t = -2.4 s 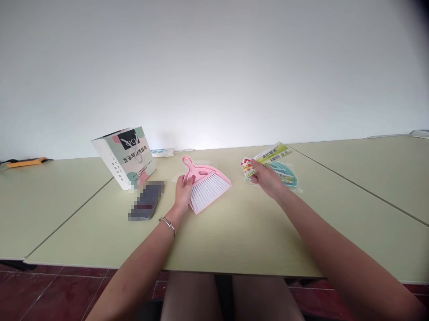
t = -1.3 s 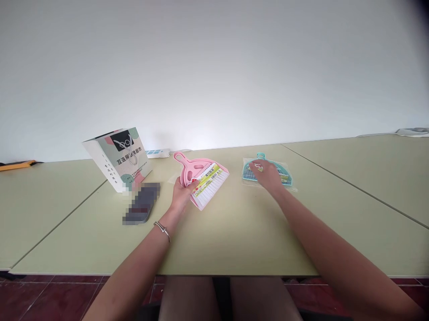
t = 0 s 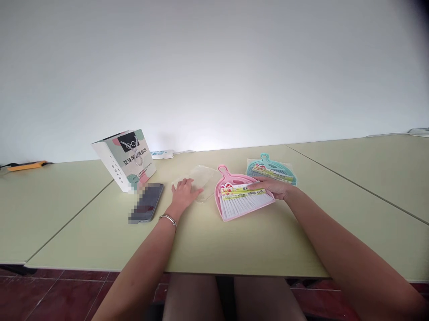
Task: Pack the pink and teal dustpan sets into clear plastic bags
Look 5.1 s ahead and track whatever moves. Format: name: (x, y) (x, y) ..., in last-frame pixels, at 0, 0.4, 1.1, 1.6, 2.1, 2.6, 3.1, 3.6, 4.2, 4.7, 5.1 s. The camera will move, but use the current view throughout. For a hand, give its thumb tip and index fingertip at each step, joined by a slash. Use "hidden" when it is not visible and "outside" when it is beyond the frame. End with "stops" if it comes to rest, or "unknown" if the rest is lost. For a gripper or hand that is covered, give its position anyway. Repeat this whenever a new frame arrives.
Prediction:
pink dustpan: (240, 193) (234, 206) (223, 183) (222, 184) (219, 182) (218, 183) (220, 186) (219, 188) (216, 183) (214, 178) (217, 177)
pink brush with white bristles: (240, 196) (234, 208) (223, 185) (222, 186) (219, 184) (218, 185) (220, 188) (219, 190) (216, 184) (214, 178) (217, 177)
yellow-green label card: (243, 190) (236, 200) (226, 180) (224, 184) (222, 181) (220, 183) (221, 185) (219, 185) (217, 185) (217, 183) (219, 181)
clear plastic bag: (198, 181) (202, 171) (218, 157) (218, 164) (219, 164) (217, 166) (216, 167) (212, 172) (213, 173) (213, 176) (217, 178)
left hand: (201, 188)/(196, 188) (201, 184)/(205, 186) (212, 185)/(212, 186) (212, 189)/(211, 186) (208, 184)/(202, 179) (207, 186)/(205, 182) (208, 187)/(206, 185) (207, 188)/(204, 185) (201, 183)/(198, 185) (202, 183)/(201, 185) (205, 186)/(203, 187)
right hand: (246, 188)/(239, 183) (240, 196)/(231, 188) (231, 180)/(231, 174) (231, 175)/(227, 179) (237, 172)/(227, 176) (230, 182)/(225, 181) (229, 177)/(226, 184) (226, 179)/(221, 183) (227, 176)/(235, 184) (226, 186)/(225, 182) (228, 183)/(230, 186)

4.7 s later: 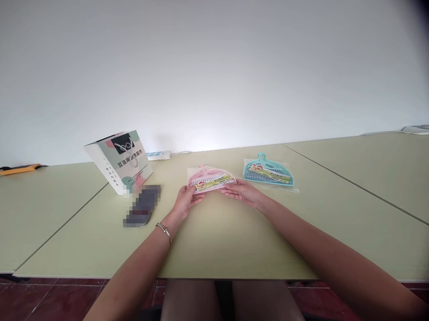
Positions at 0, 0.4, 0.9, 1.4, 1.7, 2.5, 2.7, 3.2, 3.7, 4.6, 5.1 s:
left hand: (198, 184)/(198, 187) (201, 187)/(199, 189) (201, 189)/(197, 188) (207, 192)/(198, 175) (201, 185)/(200, 185) (206, 189)/(203, 191) (203, 184)/(201, 190) (204, 182)/(204, 194) (206, 185)/(202, 191) (202, 182)/(201, 185) (196, 181)/(200, 183)
right hand: (223, 187)/(222, 183) (224, 184)/(226, 187) (224, 186)/(227, 188) (231, 182)/(240, 184) (226, 182)/(229, 184) (231, 177)/(233, 164) (227, 180)/(228, 174) (231, 173)/(229, 176) (230, 174)/(229, 178) (235, 173)/(233, 169) (237, 171)/(235, 170)

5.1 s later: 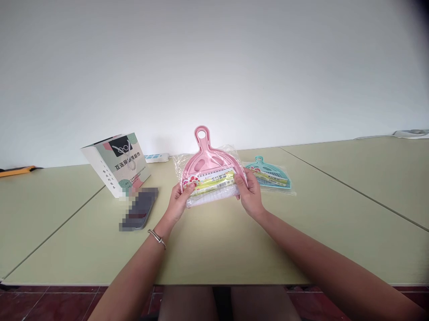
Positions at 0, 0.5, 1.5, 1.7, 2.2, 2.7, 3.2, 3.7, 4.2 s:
pink dustpan: (211, 175) (210, 180) (215, 183) (227, 174) (213, 182) (215, 187) (219, 193) (195, 184) (184, 182)
pink brush with white bristles: (211, 176) (207, 178) (213, 184) (226, 175) (215, 182) (209, 187) (207, 186) (222, 172) (207, 186)
yellow-green label card: (212, 183) (210, 184) (228, 187) (208, 219) stops
clear plastic bag: (210, 174) (207, 176) (207, 180) (183, 173) (172, 175) stops
left hand: (195, 184)/(199, 186) (190, 177)/(192, 172) (187, 178)/(185, 185) (164, 178)/(164, 184) (196, 181)/(197, 172) (204, 191)/(204, 176) (213, 191)/(212, 178) (197, 185)/(192, 174) (184, 181)/(180, 180)
right hand: (236, 174)/(234, 173) (232, 175)/(231, 177) (232, 178)/(240, 173) (244, 172)/(245, 169) (234, 173)/(239, 176) (232, 174)/(230, 169) (219, 188)/(216, 184) (228, 181)/(228, 177) (220, 189)/(213, 193)

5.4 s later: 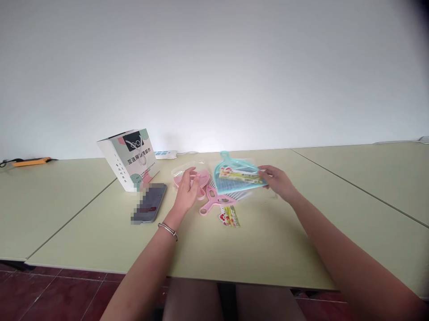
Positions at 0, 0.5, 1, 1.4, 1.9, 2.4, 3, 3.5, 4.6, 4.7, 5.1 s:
teal dustpan: (237, 176) (219, 191) (217, 181) (217, 181) (216, 178) (235, 173) (222, 187) (235, 186) (182, 166) (183, 166) (206, 187)
teal brush with blue bristles: (237, 177) (218, 192) (215, 181) (215, 181) (214, 178) (235, 173) (220, 187) (229, 186) (257, 181) (257, 183) (253, 186)
yellow-green label card: (241, 176) (223, 189) (219, 181) (219, 181) (222, 185) (243, 175) (235, 187) hidden (276, 209) stops
clear plastic bag: (240, 178) (220, 195) (216, 185) (215, 185) (212, 184) (190, 173) (185, 172) stops
left hand: (199, 175)/(196, 169) (203, 179)/(198, 174) (191, 173)/(193, 181) (190, 172)/(191, 182) (192, 172)/(190, 187) (167, 172)/(167, 169) (203, 180)/(205, 169) (214, 187)/(212, 177) (162, 169)/(159, 168) (160, 170)/(160, 169) (178, 167)/(183, 168)
right hand: (259, 172)/(258, 171) (241, 173)/(241, 174) (226, 186)/(227, 190) (230, 183)/(235, 185) (233, 180)/(231, 184) (249, 169)/(248, 174) (235, 181)/(233, 182) (228, 188)/(227, 177) (258, 188)/(247, 186) (259, 191)/(247, 189) (257, 189)/(248, 190)

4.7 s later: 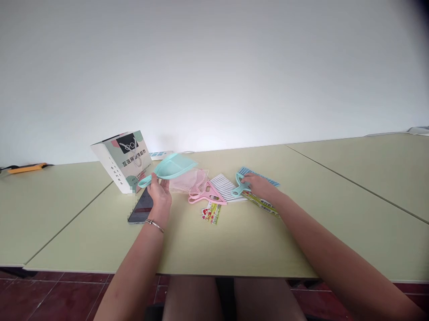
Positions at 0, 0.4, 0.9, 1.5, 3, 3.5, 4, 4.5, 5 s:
teal dustpan: (173, 167) (195, 186) (201, 193) (207, 202) (204, 201) (205, 206) (204, 208) (212, 210) (210, 209)
teal brush with blue bristles: (251, 179) (246, 183) (250, 183) (254, 181) (253, 164) (239, 173) (212, 201) (210, 207) (208, 205)
left hand: (154, 171)/(154, 171) (171, 168)/(177, 168) (181, 168)/(188, 169) (190, 172)/(195, 173) (190, 173)/(191, 178) (194, 176)/(194, 174) (196, 176)/(195, 174) (206, 181)/(200, 178) (203, 180)/(199, 177)
right hand: (252, 187)/(241, 186) (251, 186)/(242, 187) (239, 181)/(235, 184) (226, 185)/(222, 192) (266, 154)/(263, 158) (255, 157)/(252, 163) (218, 182)/(218, 187) (215, 187)/(218, 181) (213, 188)/(211, 188)

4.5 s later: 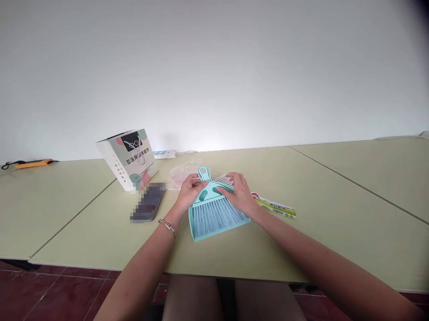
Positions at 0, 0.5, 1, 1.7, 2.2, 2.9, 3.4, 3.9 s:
teal dustpan: (215, 210) (213, 209) (212, 197) (211, 197) (209, 197) (208, 194) (214, 201) (223, 201)
teal brush with blue bristles: (214, 207) (212, 205) (211, 196) (210, 195) (209, 195) (207, 192) (212, 199) (221, 195)
yellow-green label card: (275, 206) (275, 206) (274, 205) (246, 176) (203, 192) (241, 213) (227, 200) (218, 206)
left hand: (210, 181)/(203, 178) (207, 180)/(202, 176) (205, 181)/(203, 179) (204, 181)/(202, 179) (201, 180)/(199, 179) (200, 178)/(198, 177) (210, 182)/(207, 181) (219, 197)/(214, 183)
right hand: (218, 187)/(222, 181) (217, 188)/(214, 188) (263, 212)/(264, 198) (241, 178)/(240, 179) (212, 217)/(205, 207) (231, 190)/(224, 196) (225, 194)/(217, 199) (218, 196)/(218, 193)

